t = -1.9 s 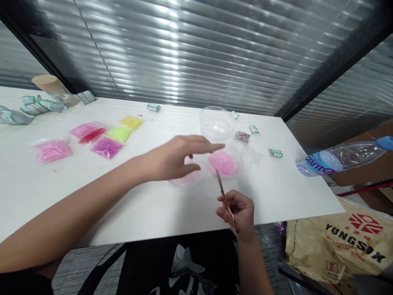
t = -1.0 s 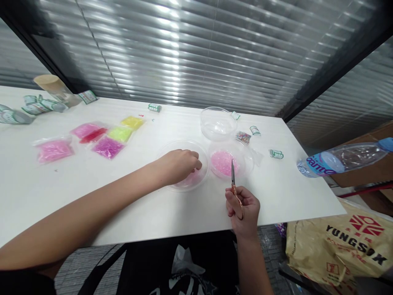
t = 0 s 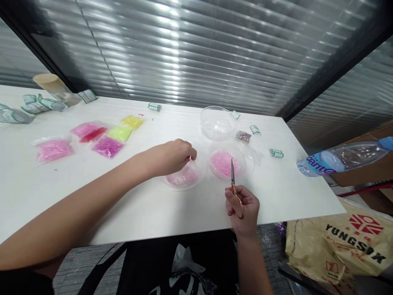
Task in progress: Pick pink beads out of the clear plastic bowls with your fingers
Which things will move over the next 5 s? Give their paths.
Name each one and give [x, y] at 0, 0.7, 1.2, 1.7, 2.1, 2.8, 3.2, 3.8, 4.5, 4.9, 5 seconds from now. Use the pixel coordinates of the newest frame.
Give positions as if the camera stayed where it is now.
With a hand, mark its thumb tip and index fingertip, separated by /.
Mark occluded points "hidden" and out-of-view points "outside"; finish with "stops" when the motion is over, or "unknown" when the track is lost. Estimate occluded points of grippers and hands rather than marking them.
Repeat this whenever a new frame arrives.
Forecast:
rose-gold scissors: [234, 188] [233, 189] [233, 189] [232, 190] [228, 193] [224, 200] [223, 199] [223, 199] [221, 203] stops
left hand: [188, 158]/[193, 163] [195, 173]/[192, 179] [195, 175]/[192, 179] [188, 155]/[191, 158] [193, 157]/[198, 159] [216, 164]/[217, 163] [217, 166]/[217, 165] [209, 169]/[206, 168] [207, 179]/[215, 180] [208, 185]/[215, 186] [208, 186]/[216, 187]
right hand: [225, 190]/[226, 192] [224, 191]/[225, 193] [224, 191]/[225, 194] [223, 192]/[224, 195] [217, 198]/[221, 200] [211, 209]/[221, 206] [211, 207]/[221, 207] [211, 206]/[218, 203] [210, 214]/[221, 212] [210, 217]/[219, 212] [209, 217]/[219, 212]

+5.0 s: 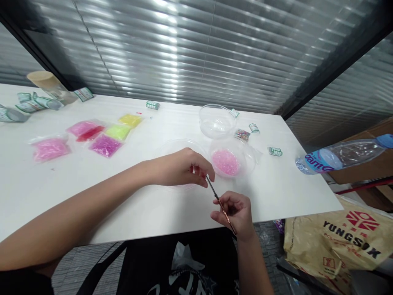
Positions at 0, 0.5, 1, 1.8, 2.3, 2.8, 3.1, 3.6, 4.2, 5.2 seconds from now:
rose-gold scissors: [220, 202] [230, 191] [235, 186] [223, 201] [221, 203] [229, 195] [236, 187] [236, 187] [226, 195] [223, 194]
left hand: [207, 184]/[214, 185] [205, 170]/[203, 164] [208, 165]/[206, 162] [209, 174]/[214, 170] [210, 187]/[217, 185] [201, 165]/[211, 155] [186, 165]/[192, 169] [190, 168]/[187, 175] [213, 162]/[211, 162] [217, 172]/[217, 172]
right hand: [208, 215]/[217, 210] [219, 197]/[222, 196] [227, 187]/[228, 190] [211, 212]/[221, 208] [209, 216]/[219, 210] [217, 203]/[221, 200] [227, 190]/[227, 191] [228, 188]/[228, 191] [213, 202]/[220, 200] [209, 202]/[218, 199]

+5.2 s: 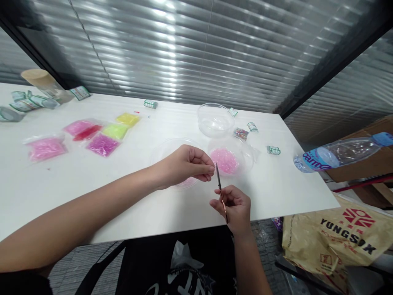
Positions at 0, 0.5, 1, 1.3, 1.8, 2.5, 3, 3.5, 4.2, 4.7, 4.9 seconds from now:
rose-gold scissors: [221, 193] [220, 196] [222, 192] [229, 184] [232, 184] [232, 183] [232, 184] [232, 185] [223, 200] stops
left hand: [216, 171]/[215, 171] [212, 176]/[213, 177] [217, 170]/[217, 171] [224, 154]/[225, 154] [222, 151]/[227, 154] [200, 150]/[204, 156] [192, 164]/[190, 171] [192, 156]/[190, 160] [209, 163]/[213, 164] [213, 177]/[217, 179] [214, 179]/[218, 182]
right hand: [207, 201]/[216, 198] [206, 205]/[217, 203] [209, 199]/[217, 196] [218, 187]/[221, 189] [223, 185]/[223, 188] [224, 186]/[225, 189] [223, 186]/[224, 189] [223, 186]/[224, 189] [210, 211]/[217, 203] stops

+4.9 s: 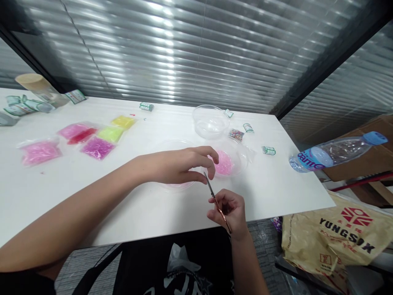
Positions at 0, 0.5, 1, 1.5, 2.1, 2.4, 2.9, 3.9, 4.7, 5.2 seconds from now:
rose-gold scissors: [216, 203] [217, 203] [219, 194] [227, 185] [228, 185] [228, 184] [228, 184] [218, 203] stops
clear plastic bowl of pale pink beads: [177, 166] [177, 166] [177, 166] [177, 166] [181, 172] [182, 175] [183, 179] [185, 182] stops
left hand: [207, 180]/[212, 183] [208, 185]/[213, 187] [209, 171]/[216, 169] [187, 177]/[189, 178] [191, 180]/[190, 183] [191, 184]/[192, 186] [196, 188]/[194, 192] [195, 173]/[202, 172] [199, 182]/[209, 186] [198, 181]/[210, 187]
right hand: [203, 215]/[212, 207] [204, 217]/[213, 208] [208, 203]/[213, 199] [219, 187]/[220, 190] [220, 187]/[221, 190] [220, 186]/[221, 190] [220, 187]/[221, 190] [208, 217]/[214, 210] [206, 218]/[215, 212] [204, 217]/[215, 211]

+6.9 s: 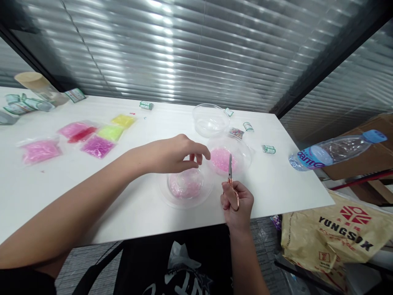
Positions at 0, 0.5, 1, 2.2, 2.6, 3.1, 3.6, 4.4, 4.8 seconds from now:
rose-gold scissors: [231, 182] [231, 183] [231, 182] [222, 192] [222, 192] [222, 193] [230, 186] [233, 182] [232, 182]
left hand: [195, 163]/[207, 163] [192, 168]/[194, 175] [193, 182]/[195, 191] [219, 167]/[218, 159] [219, 174]/[217, 160] [218, 178]/[217, 162] [211, 170]/[211, 163] [189, 177]/[195, 188] [200, 174]/[198, 181]
right hand: [223, 183]/[224, 189] [223, 183]/[224, 189] [223, 184]/[224, 189] [210, 199]/[216, 195] [210, 200]/[216, 196] [208, 201]/[215, 196] [219, 191]/[221, 191] [226, 181]/[225, 186] [224, 182]/[224, 187]

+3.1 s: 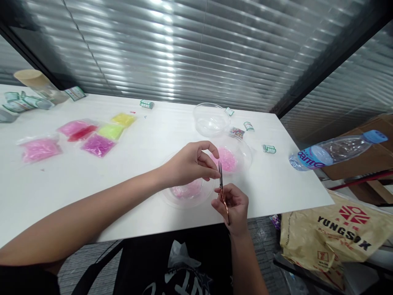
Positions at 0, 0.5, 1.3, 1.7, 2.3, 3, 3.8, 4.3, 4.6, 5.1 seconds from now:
rose-gold scissors: [222, 192] [230, 185] [233, 181] [233, 181] [221, 189] [222, 190] [227, 181] stops
left hand: [219, 177]/[218, 161] [212, 169]/[211, 162] [189, 177]/[195, 187] [201, 173]/[199, 180] [223, 169]/[215, 174] [220, 170]/[218, 175] [216, 159]/[215, 165] [212, 155]/[212, 157] [193, 177]/[201, 183] [181, 189]/[189, 200]
right hand: [208, 200]/[215, 195] [219, 190]/[221, 190] [227, 181]/[226, 185] [224, 181]/[224, 186] [208, 193]/[215, 193] [209, 196]/[216, 193] [218, 185]/[219, 187] stops

